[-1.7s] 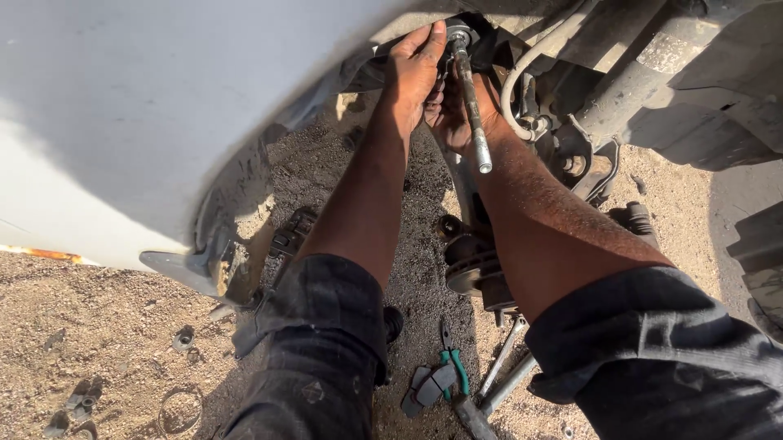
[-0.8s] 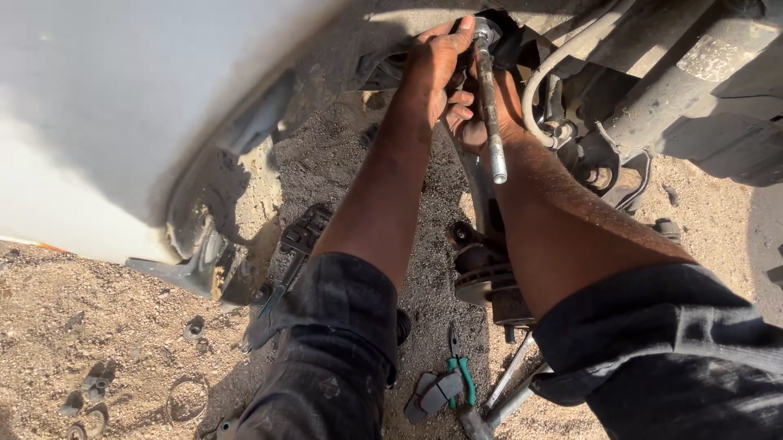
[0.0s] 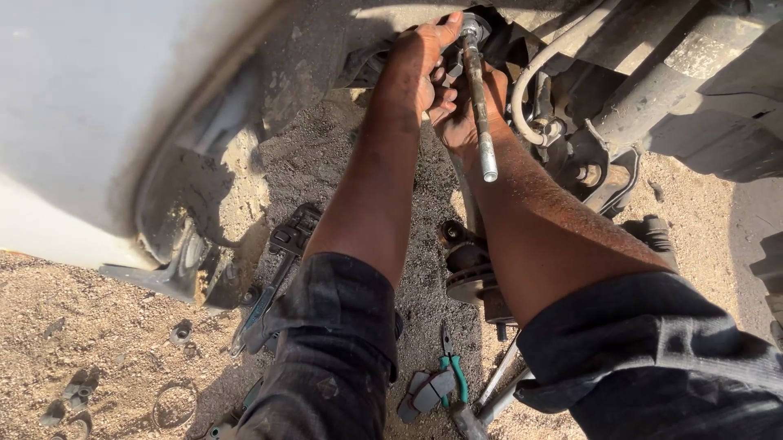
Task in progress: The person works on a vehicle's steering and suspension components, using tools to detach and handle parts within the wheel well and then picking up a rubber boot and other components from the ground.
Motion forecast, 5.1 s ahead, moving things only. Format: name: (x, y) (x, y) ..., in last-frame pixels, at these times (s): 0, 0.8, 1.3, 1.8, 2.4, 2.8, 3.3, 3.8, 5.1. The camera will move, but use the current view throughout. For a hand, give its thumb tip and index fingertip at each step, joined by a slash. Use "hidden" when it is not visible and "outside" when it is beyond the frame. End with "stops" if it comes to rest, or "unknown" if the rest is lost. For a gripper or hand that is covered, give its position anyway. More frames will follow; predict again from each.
left hand: (460, 14)/(436, 23) (440, 36)/(446, 52) (438, 47)/(440, 34) (464, 9)/(449, 24) (455, 19)/(453, 22) (450, 23)/(450, 26) (443, 31)/(446, 28) (438, 13)/(441, 16) (457, 25)/(448, 14)
right hand: (469, 55)/(450, 60) (484, 52)/(462, 54) (481, 49)/(462, 53) (491, 37)/(468, 41) (495, 27)/(468, 32) (497, 26)/(467, 33) (499, 26)/(467, 33) (504, 26)/(468, 33) (515, 20)/(470, 28)

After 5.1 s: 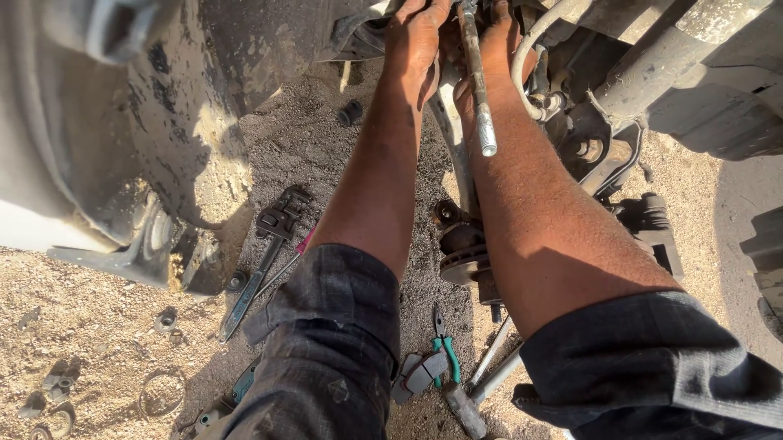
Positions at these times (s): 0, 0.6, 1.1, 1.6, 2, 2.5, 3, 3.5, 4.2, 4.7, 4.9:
left hand: outside (441, 1)/outside outside outside outside outside outside outside outside outside outside/(446, 2)
right hand: outside/(463, 0) outside/(461, 2) outside/(461, 4) outside/(461, 1) outside/(462, 2) outside/(461, 2) outside/(464, 6) outside/(470, 6) (514, 7)/(477, 10) stops

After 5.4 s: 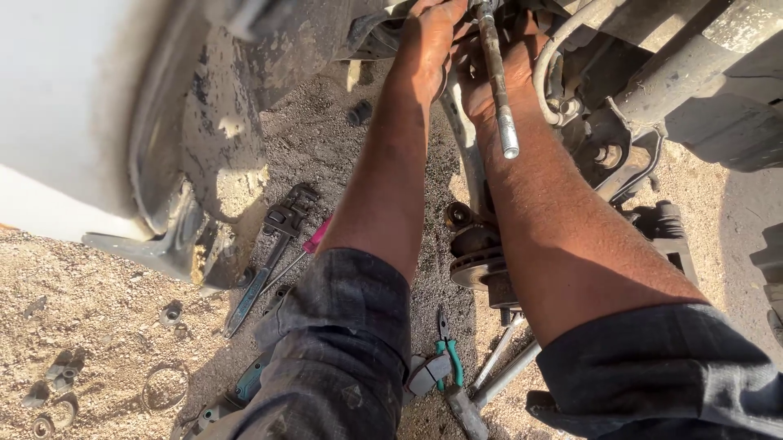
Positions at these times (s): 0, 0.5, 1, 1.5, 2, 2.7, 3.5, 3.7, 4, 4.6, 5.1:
right hand: (523, 20)/(490, 18) (523, 3)/(498, 7) (521, 9)/(482, 24) (537, 2)/outside outside/(481, 8) outside outside/(489, 4) outside/(482, 6) outside/(483, 4) outside/(482, 11) outside/(485, 14)

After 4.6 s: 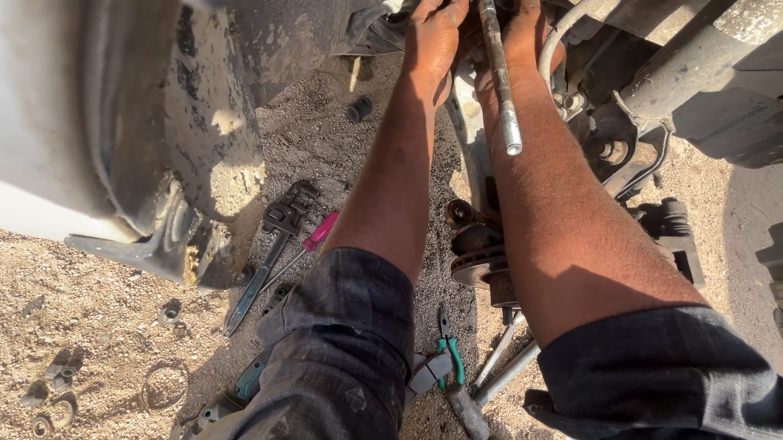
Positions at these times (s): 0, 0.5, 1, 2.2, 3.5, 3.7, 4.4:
left hand: (463, 3)/outside outside outside (458, 20)/(444, 28) (476, 47)/(461, 53) (473, 50)/(461, 52) (464, 14)/(446, 27)
right hand: outside/(484, 4) outside/(487, 7) outside/(486, 8) outside/(486, 11) (486, 21)/(471, 30) (510, 13)/(479, 16) (493, 16)/(483, 15)

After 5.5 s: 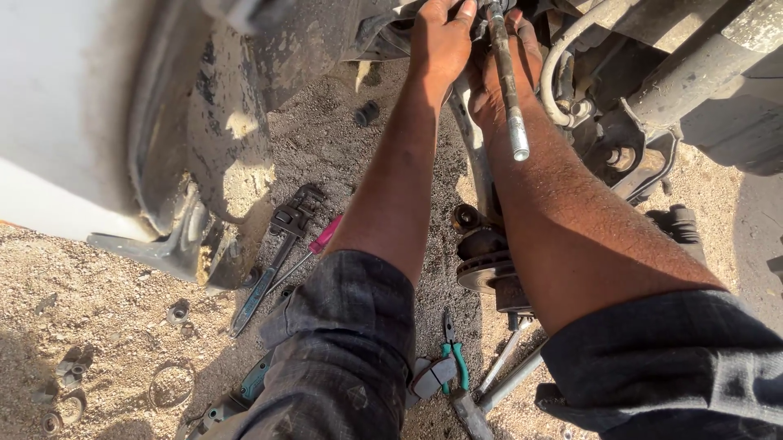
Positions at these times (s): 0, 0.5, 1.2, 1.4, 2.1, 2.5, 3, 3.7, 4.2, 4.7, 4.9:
teal cordless impact wrench: (256, 379) (256, 379) (256, 379) (256, 379) (256, 379) (256, 379) (256, 379) (269, 370) (264, 300) (266, 330) (267, 340)
black deep impact socket: hidden hidden hidden hidden (369, 342) (369, 342) (369, 342) (342, 324) (340, 317) (354, 306) (360, 293)
rusty brake disc and hub assembly: (503, 269) (503, 269) (503, 269) (503, 269) (545, 246) (584, 295) (583, 292) (562, 278) stops
left hand: outside (471, 1)/outside (452, 33)/outside (447, 40)/(447, 4) (293, 324)/(280, 276) outside outside (366, 321)/(334, 298) (360, 305)/(364, 282) (344, 340)/(374, 293) (352, 324)/(366, 281)
right hand: (518, 20)/(495, 16) (508, 15)/(494, 5) (512, 6)/(494, 0) (493, 10)/(479, 6) (440, 158)/(453, 131) (446, 220)/(474, 201) (435, 208)/(423, 179) (336, 332)/(343, 299) (335, 326)/(347, 308) (352, 319)/(363, 300) (347, 301)/(358, 277)

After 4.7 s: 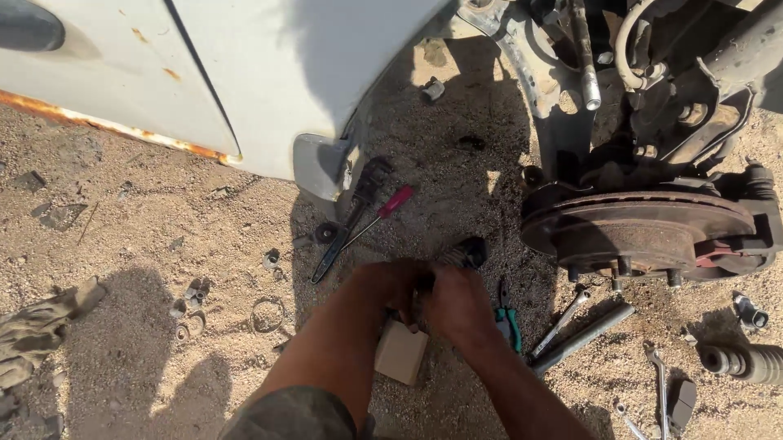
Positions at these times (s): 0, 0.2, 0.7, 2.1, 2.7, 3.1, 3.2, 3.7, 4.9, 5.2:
teal cordless impact wrench: (344, 296) (342, 306) (380, 309) (299, 355) (295, 360) (304, 350) (322, 345) (305, 330) (393, 290) (383, 294)
black deep impact socket: (423, 280) (431, 265) (473, 150) hidden hidden hidden hidden (458, 119) (452, 237) (441, 249)
left hand: (413, 314)/(441, 274) (420, 302)/(433, 263) (416, 315)/(436, 286) (432, 295)/(437, 270) (440, 289)/(439, 268) (449, 285)/(453, 270) (459, 285)/(461, 268) (436, 256)/(440, 234) (411, 283)/(399, 266) (402, 241)/(374, 234)
right hand: (421, 293)/(432, 277) (417, 273)/(428, 253) (463, 160)/(448, 165) (508, 72)/(493, 79) (516, 55)/(498, 61) (502, 32)/(482, 38) (493, 29)/(472, 34) (465, 93)/(464, 92) (446, 257)/(437, 232) (437, 264)/(431, 243)

